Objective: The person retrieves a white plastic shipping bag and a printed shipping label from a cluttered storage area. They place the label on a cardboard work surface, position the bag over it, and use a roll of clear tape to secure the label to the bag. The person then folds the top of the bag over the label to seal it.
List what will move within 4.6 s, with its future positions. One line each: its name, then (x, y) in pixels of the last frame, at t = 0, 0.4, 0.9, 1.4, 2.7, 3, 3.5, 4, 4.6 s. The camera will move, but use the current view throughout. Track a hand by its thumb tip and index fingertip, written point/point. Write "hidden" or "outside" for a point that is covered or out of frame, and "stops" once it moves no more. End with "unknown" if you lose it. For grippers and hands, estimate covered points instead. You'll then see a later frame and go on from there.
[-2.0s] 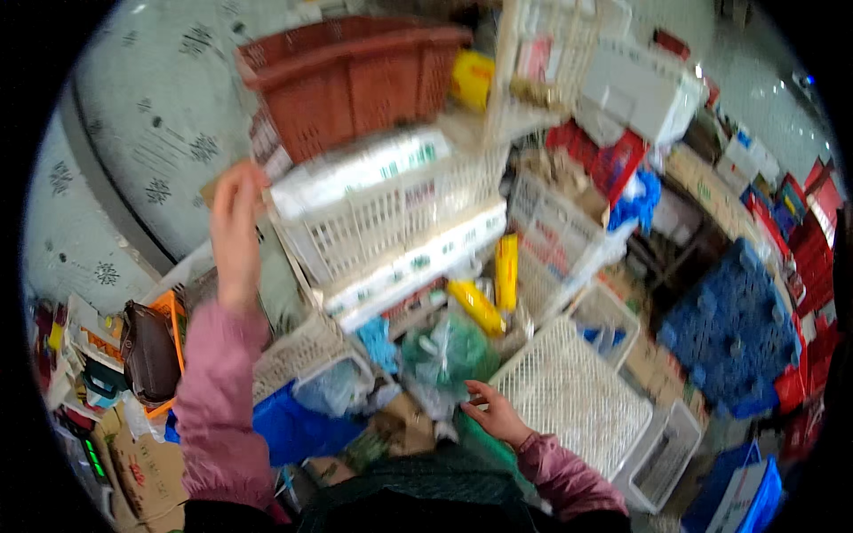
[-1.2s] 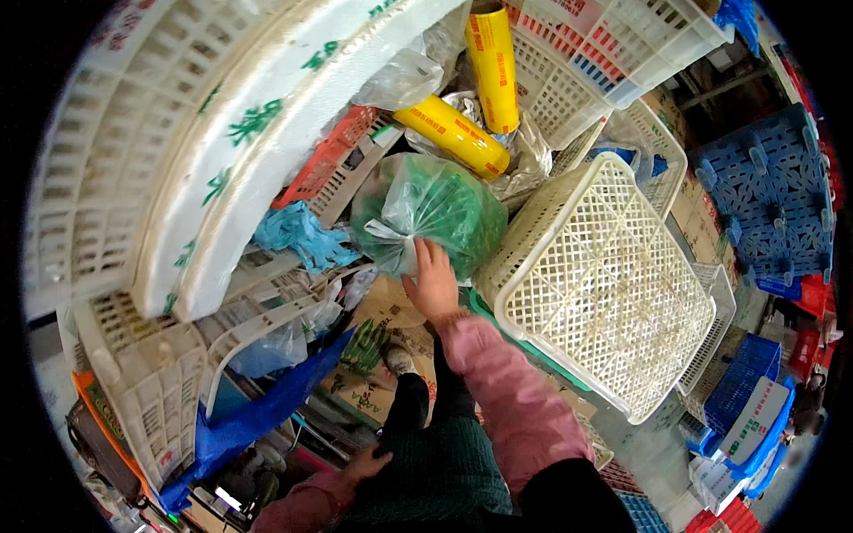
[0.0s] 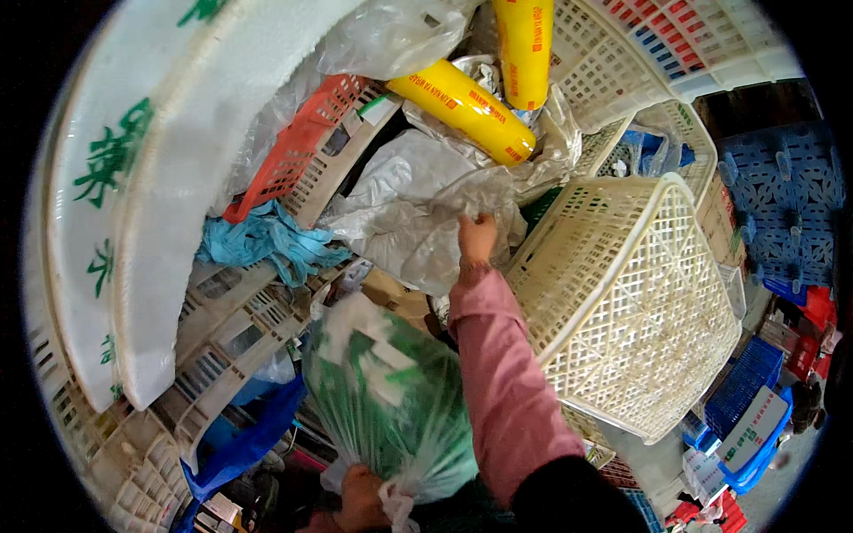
knotted clear bag with green contents: (389, 406) (370, 421) (383, 418) (375, 399) (379, 392) (378, 391) (376, 392) (371, 389) (358, 395)
white woven sack: (413, 207) (423, 198) (421, 167) (436, 201) stops
neatly folded stack of plastic bags: hidden hidden hidden hidden hidden hidden hidden (405, 273) (383, 264)
left hand: (395, 497)/(394, 481) (373, 481)/(360, 467) (374, 469)/(362, 454) (367, 465)/(360, 452) (355, 453)/(339, 436) (351, 452)/(338, 438) (349, 450)/(333, 433) (355, 442)/(342, 427) (358, 444)/(342, 433)
right hand: (464, 216)/(471, 210) (436, 216)/(437, 216) (466, 153)/(460, 130) (384, 287)/(376, 276) (436, 251)/(437, 240) (432, 253)/(433, 243) (443, 249)/(447, 240) (430, 252)/(436, 243) (392, 257)/(412, 236)

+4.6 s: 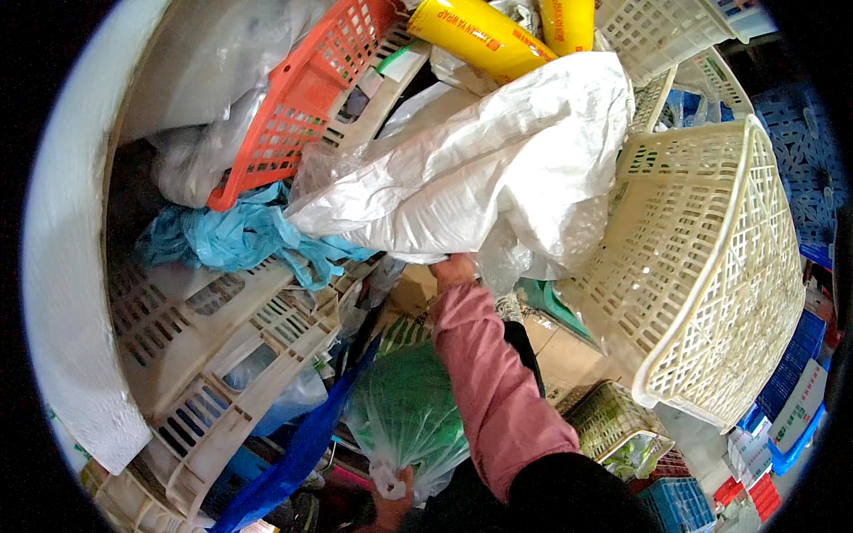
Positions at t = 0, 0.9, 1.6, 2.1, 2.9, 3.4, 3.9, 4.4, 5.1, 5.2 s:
knotted clear bag with green contents: (404, 413) (406, 422) (419, 442) (485, 191) (459, 174) stops
neatly folded stack of plastic bags: (420, 257) (459, 330) (636, 482) (651, 470) (637, 442) (511, 495) outside outside outside outside
loose bundle of white plastic bags: hidden (488, 350) outside (624, 526) hidden hidden hidden outside outside outside
left hand: (408, 470)/(387, 459) (397, 460)/(380, 448) (360, 487)/(354, 476) (308, 254)/(334, 256) (483, 373)/(465, 354) (498, 514)/(490, 490) outside/(502, 521) outside outside/(509, 527) outside/(515, 521)
right hand: (430, 248)/(450, 221) (469, 424)/(479, 399) outside outside/(675, 516) (675, 503)/(685, 495) outside unknown

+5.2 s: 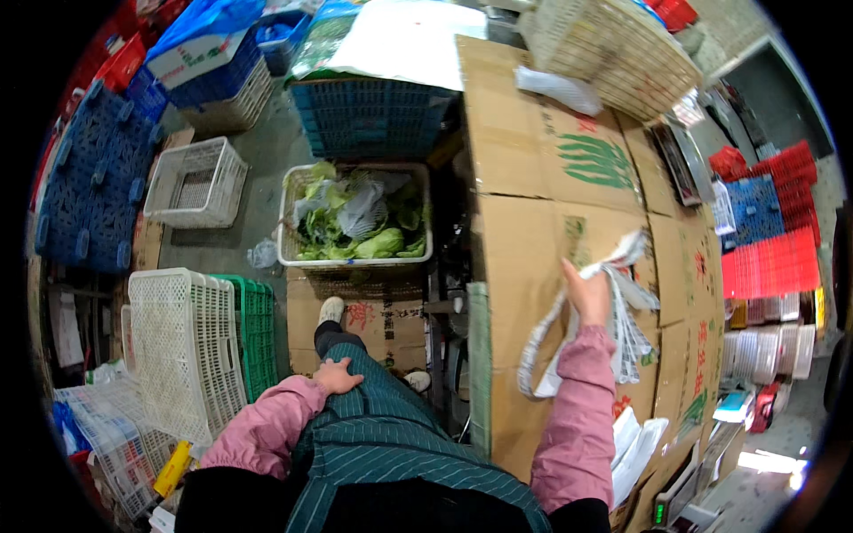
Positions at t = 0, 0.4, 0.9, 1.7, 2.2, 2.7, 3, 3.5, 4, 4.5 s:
long folded strip of printed labels: (600, 306) (535, 280) (329, 212) (581, 224) (470, 204) (382, 328) (357, 357) (330, 341) (331, 365) (331, 360)
left hand: (364, 378)/(347, 359) (324, 362)/(315, 346) (302, 365)/(295, 343) (333, 354)/(328, 329) (317, 354)/(313, 329) (330, 390)/(320, 368) (335, 417)/(323, 395) (324, 401)/(318, 378) (320, 377)/(315, 356) (311, 382)/(304, 365)
right hand: (570, 270)/(597, 278) (516, 266)/(517, 262) (342, 216)/(340, 215) (564, 233)/(573, 229) (478, 204)/(486, 200) (389, 319)/(385, 315) (361, 351)/(357, 348) (321, 362)/(320, 354) stops

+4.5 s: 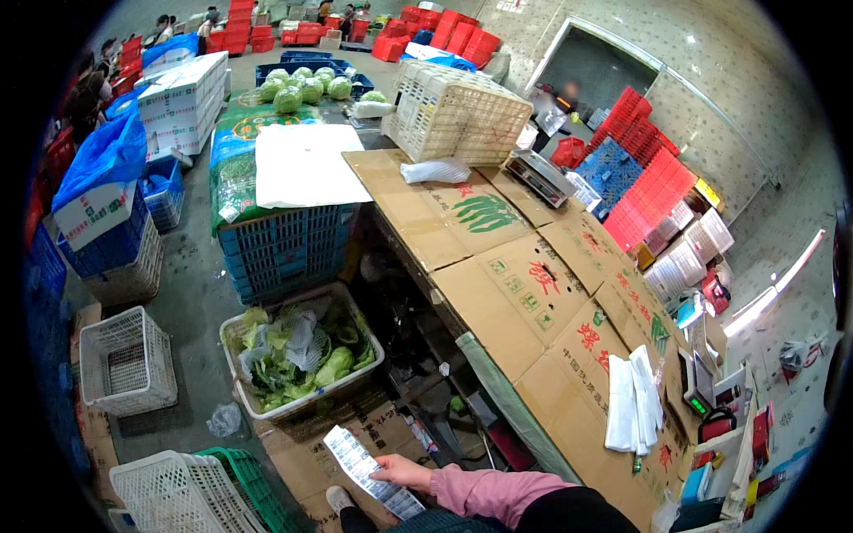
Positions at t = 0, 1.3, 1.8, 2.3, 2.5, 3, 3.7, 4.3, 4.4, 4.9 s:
neatly folded stack of plastic bags: (620, 404) (620, 404) (620, 404) (620, 404) (620, 404) (620, 404) (620, 404) (620, 404) (617, 400) (602, 406)
long folded strip of printed labels: (368, 472) (360, 481) (295, 453) (297, 449) (294, 448) (310, 456) (418, 382) (492, 361) (495, 354) (518, 336)
left hand: (350, 512)/(330, 503) outside outside outside outside (363, 529)/(348, 522) (425, 392)/(426, 389) (493, 360)/(491, 364) (496, 350)/(494, 356) (518, 334)/(516, 339)
right hand: (368, 476)/(360, 473) (369, 492)/(363, 490) (318, 474)/(316, 474) (328, 452)/(322, 452) (331, 454)/(322, 453) (345, 482)/(349, 479) (483, 388)/(476, 377) (599, 397)/(608, 392) (610, 408)/(625, 406) (610, 402)/(614, 412)

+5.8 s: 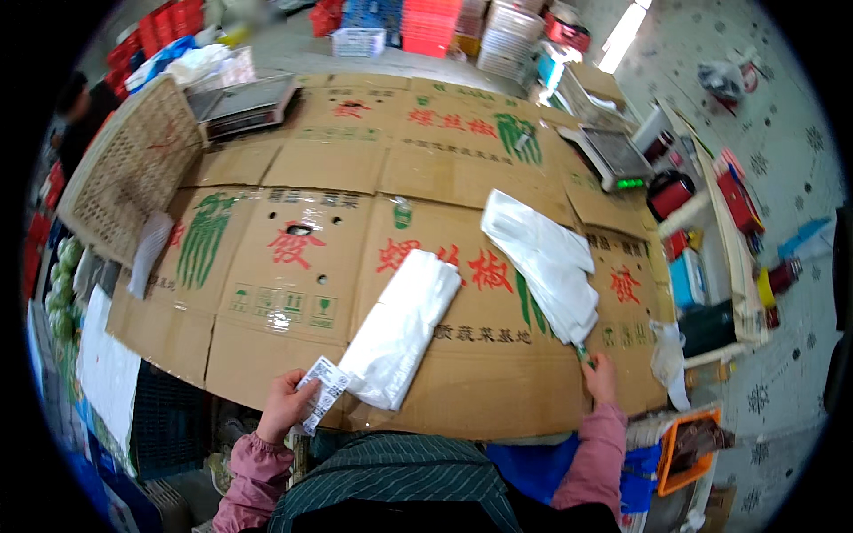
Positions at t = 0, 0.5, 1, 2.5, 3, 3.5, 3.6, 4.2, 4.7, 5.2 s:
neatly folded stack of plastic bags: (400, 328) (400, 328) (400, 328) (296, 362) (307, 379) (301, 371) stops
long folded strip of printed labels: (321, 390) (320, 394) (315, 401) (276, 360) (293, 370) (296, 362) (295, 365) (299, 414) (334, 434) (339, 437)
green-handled knife: (582, 353) (598, 363) hidden (622, 358) stops
left hand: (314, 382)/(318, 386) (312, 387)/(318, 390) (311, 391)/(318, 395) (254, 340)/(268, 344) (275, 345)/(285, 352) (277, 346)/(285, 351) (278, 346)/(287, 351) (274, 400)/(291, 407) (341, 439)/(344, 433) (346, 440)/(345, 439)
right hand: (586, 365)/(593, 360) (602, 381)/(611, 370) (623, 380)/(634, 372) (317, 364)/(303, 344) (313, 391)/(323, 386) (454, 413)/(455, 400) (476, 412)/(473, 396) (311, 410)/(299, 384) (352, 435)/(337, 416) (355, 435)/(348, 426)

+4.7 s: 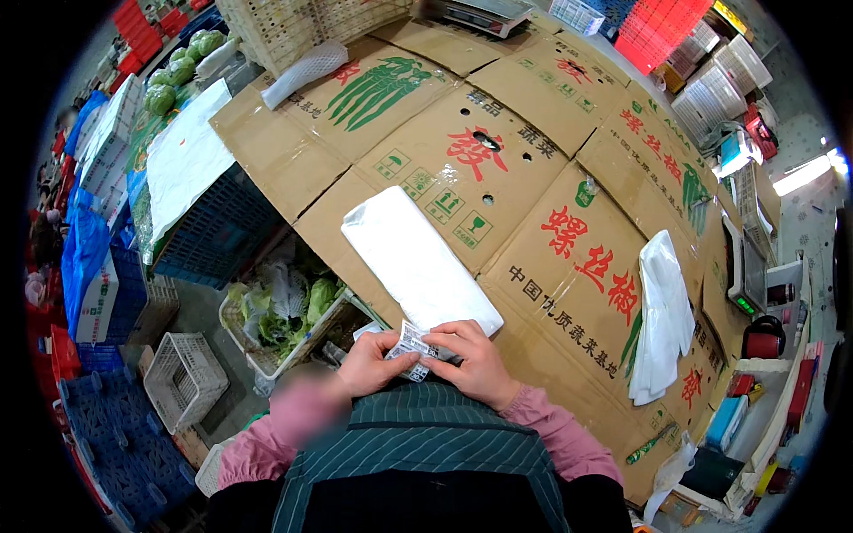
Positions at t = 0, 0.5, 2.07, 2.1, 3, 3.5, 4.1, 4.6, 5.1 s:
long folded strip of printed labels: (413, 349) (416, 355) (404, 354) (402, 352) (409, 341) (413, 349) (397, 320) (413, 321) hidden
single clear plastic bag: hidden hidden (427, 286) (427, 286) (475, 249) stops
left hand: (417, 358)/(421, 353) (422, 363)/(420, 360) (397, 364)/(404, 357) (396, 362)/(403, 355) (412, 352)/(414, 316) (409, 346)/(402, 339) (401, 321)/(396, 328) (411, 304)/(394, 311) (399, 312)/(379, 316)
right hand: (432, 362)/(432, 335) (435, 363)/(434, 351) (461, 323)/(462, 317) (465, 320)/(465, 315) (429, 358)/(430, 355) (428, 355)/(428, 349) (438, 355)/(435, 338) (541, 365)/(538, 368) (713, 408)/(715, 406)

